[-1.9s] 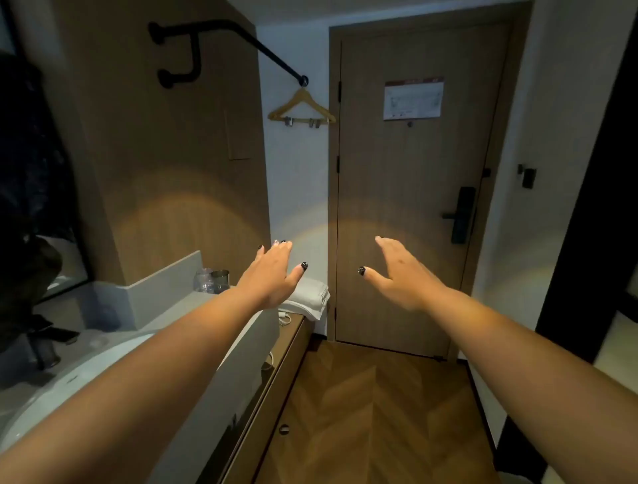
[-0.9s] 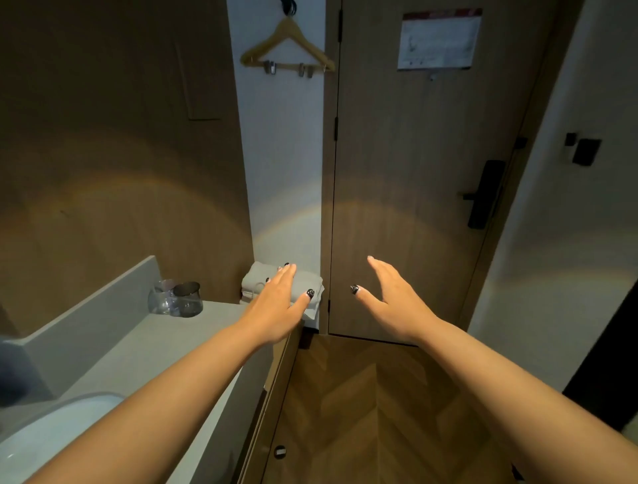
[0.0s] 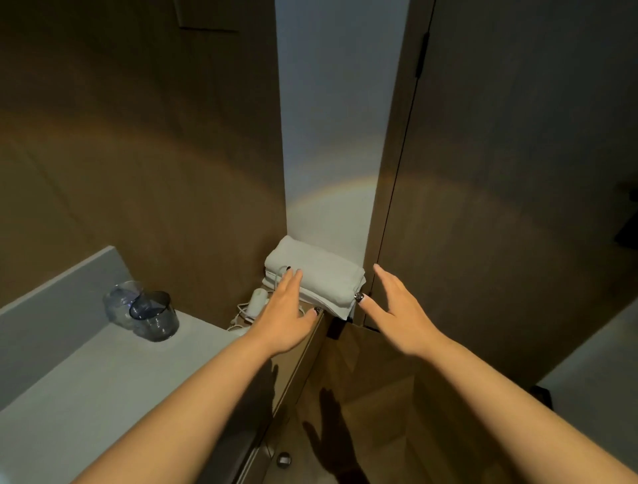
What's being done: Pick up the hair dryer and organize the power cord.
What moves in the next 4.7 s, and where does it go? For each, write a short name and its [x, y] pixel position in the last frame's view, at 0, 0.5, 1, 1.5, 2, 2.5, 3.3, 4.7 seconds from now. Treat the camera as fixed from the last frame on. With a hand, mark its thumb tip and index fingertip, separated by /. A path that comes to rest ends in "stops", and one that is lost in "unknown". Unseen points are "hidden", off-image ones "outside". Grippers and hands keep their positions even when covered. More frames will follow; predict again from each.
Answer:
white hair dryer with cord: [258, 302] [258, 302] [258, 302] [258, 302] [261, 300] [260, 302] [251, 242] [244, 149]
left hand: [316, 306]/[299, 264] [282, 279]/[268, 254] [281, 270]/[266, 254] [281, 282]/[270, 274] [268, 306]/[253, 296] [264, 304]/[251, 301] [264, 236]/[241, 232] [256, 132]/[209, 127]
right hand: [358, 293]/[375, 260] [317, 258]/[330, 240] [307, 253]/[312, 239] [298, 263]/[299, 257] [288, 289]/[287, 288] [289, 288]/[287, 280] [269, 224]/[271, 217] [271, 66]/[265, 65]

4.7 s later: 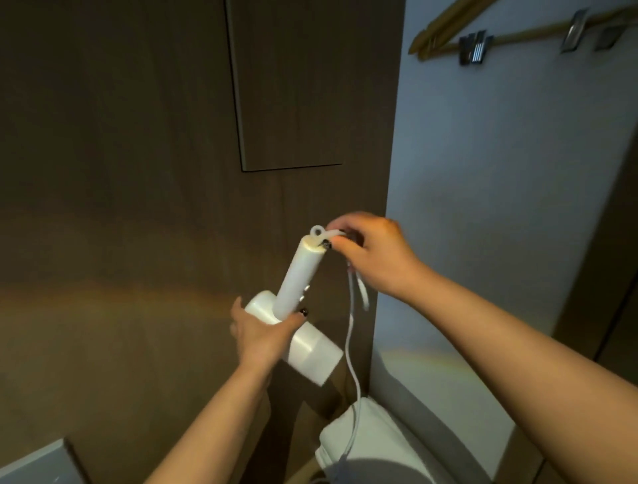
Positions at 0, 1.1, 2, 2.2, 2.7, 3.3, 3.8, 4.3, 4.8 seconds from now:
white hair dryer with cord: [291, 321] [330, 354] [329, 373] [327, 373] [323, 368] [291, 336] [294, 368] [300, 377] [320, 391]
left hand: [302, 312]/[242, 292] [317, 257]/[345, 257] [357, 306]/[350, 299] [362, 314]/[348, 301] [335, 303]/[327, 297] [287, 259]/[286, 263] [320, 301]/[321, 291] [325, 319]/[335, 315] [342, 337]/[355, 326]
right hand: [329, 235]/[322, 232] [382, 312]/[395, 339] [353, 267]/[351, 224] [328, 263]/[326, 220] [357, 261]/[355, 249] [354, 315]/[369, 337] [342, 274]/[349, 247] [307, 269]/[306, 247] [305, 275]/[310, 253]

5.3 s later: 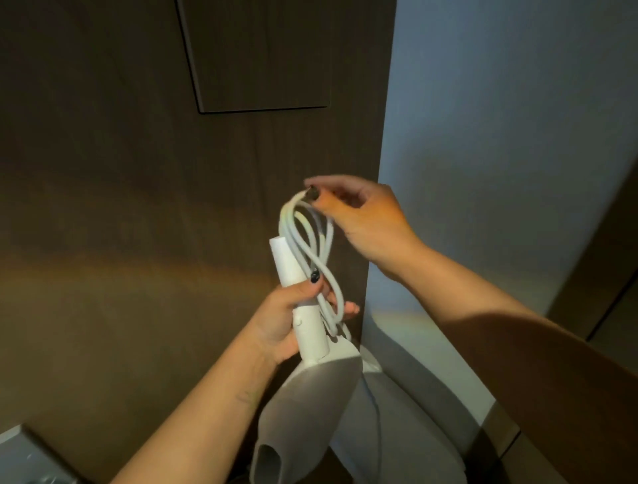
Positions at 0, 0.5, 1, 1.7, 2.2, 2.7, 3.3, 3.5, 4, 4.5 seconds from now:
white hair dryer with cord: [314, 374] [282, 346] [262, 360] [242, 427] [260, 430] [245, 444] [265, 425] [261, 423] [241, 448] outside
left hand: [331, 296]/[335, 292] [248, 231]/[270, 250] [250, 258]/[266, 260] [281, 339]/[281, 344] [293, 334]/[292, 334] [330, 352]/[320, 340] [248, 326]/[266, 295] [224, 332]/[242, 324] [209, 333]/[207, 352] [276, 416]/[280, 417]
right hand: [311, 194]/[304, 188] [334, 278]/[304, 309] [316, 317]/[318, 349] [379, 279]/[384, 298] [309, 238]/[312, 258] [281, 223]/[292, 233] [313, 287]/[299, 299] [299, 329]/[289, 346] [335, 373]/[339, 391] [323, 372]/[339, 393]

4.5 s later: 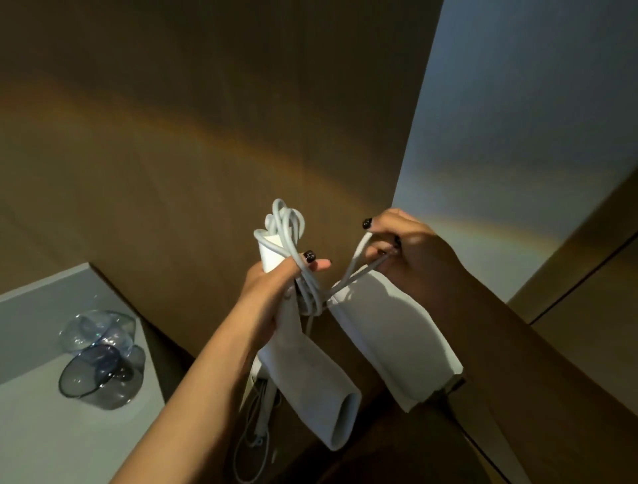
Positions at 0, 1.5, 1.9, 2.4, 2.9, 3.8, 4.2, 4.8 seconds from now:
white hair dryer with cord: [294, 357] outside outside hidden hidden hidden hidden hidden
left hand: [318, 260]/[320, 262] outside outside unknown
right hand: [364, 226]/[385, 232] outside outside outside unknown

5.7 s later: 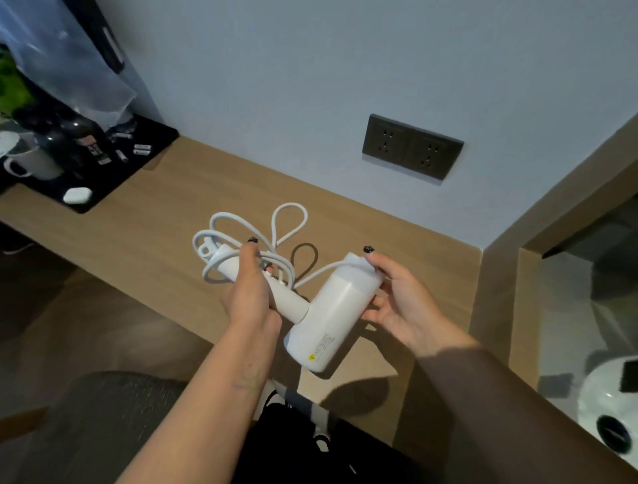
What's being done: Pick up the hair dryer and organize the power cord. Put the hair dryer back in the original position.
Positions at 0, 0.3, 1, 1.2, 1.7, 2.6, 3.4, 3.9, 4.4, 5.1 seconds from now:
white hair dryer with cord: [319, 314] [310, 269] [297, 230] [300, 231] [301, 231] [293, 222] stops
left hand: [261, 242]/[263, 260] [265, 202]/[265, 218] [266, 180]/[269, 184] [275, 185]/[273, 189] [274, 203]/[274, 200] [298, 212]/[279, 178] [350, 258]/[335, 212] [318, 343]/[310, 283] outside/[283, 433] outside
right hand: [364, 258]/[362, 261] [346, 216]/[346, 224] [318, 178]/[323, 192] [322, 181]/[326, 200] [319, 184]/[329, 200] [333, 224]/[353, 190] [380, 274]/[402, 230] [350, 362]/[388, 307] outside outside

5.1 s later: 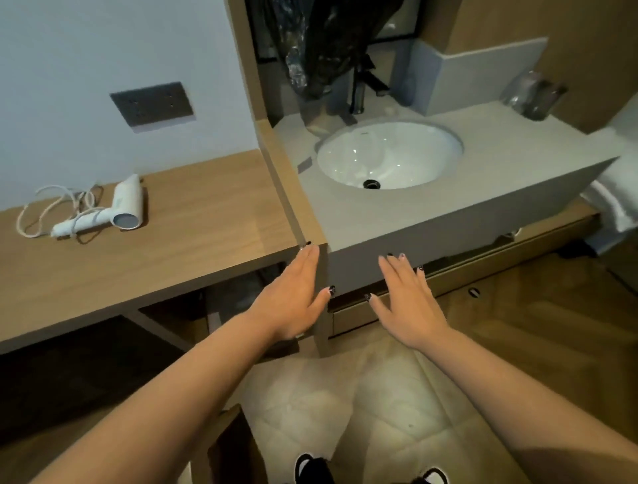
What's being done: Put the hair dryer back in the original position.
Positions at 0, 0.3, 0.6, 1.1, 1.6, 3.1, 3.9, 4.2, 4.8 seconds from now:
white hair dryer with cord: hidden hidden hidden hidden hidden [604, 152] [522, 187] [517, 190] [574, 164]
left hand: [333, 285]/[316, 240] [452, 293]/[436, 244] [578, 308]/[557, 256] outside outside [636, 186]/[621, 177] [523, 206]/[514, 201] [518, 205]/[508, 201] [573, 175]/[560, 178]
right hand: [369, 289]/[382, 251] [496, 303]/[512, 267] [631, 322]/outside outside outside outside [583, 198]/[576, 191] [584, 199]/[577, 191] [636, 172]/[628, 163]

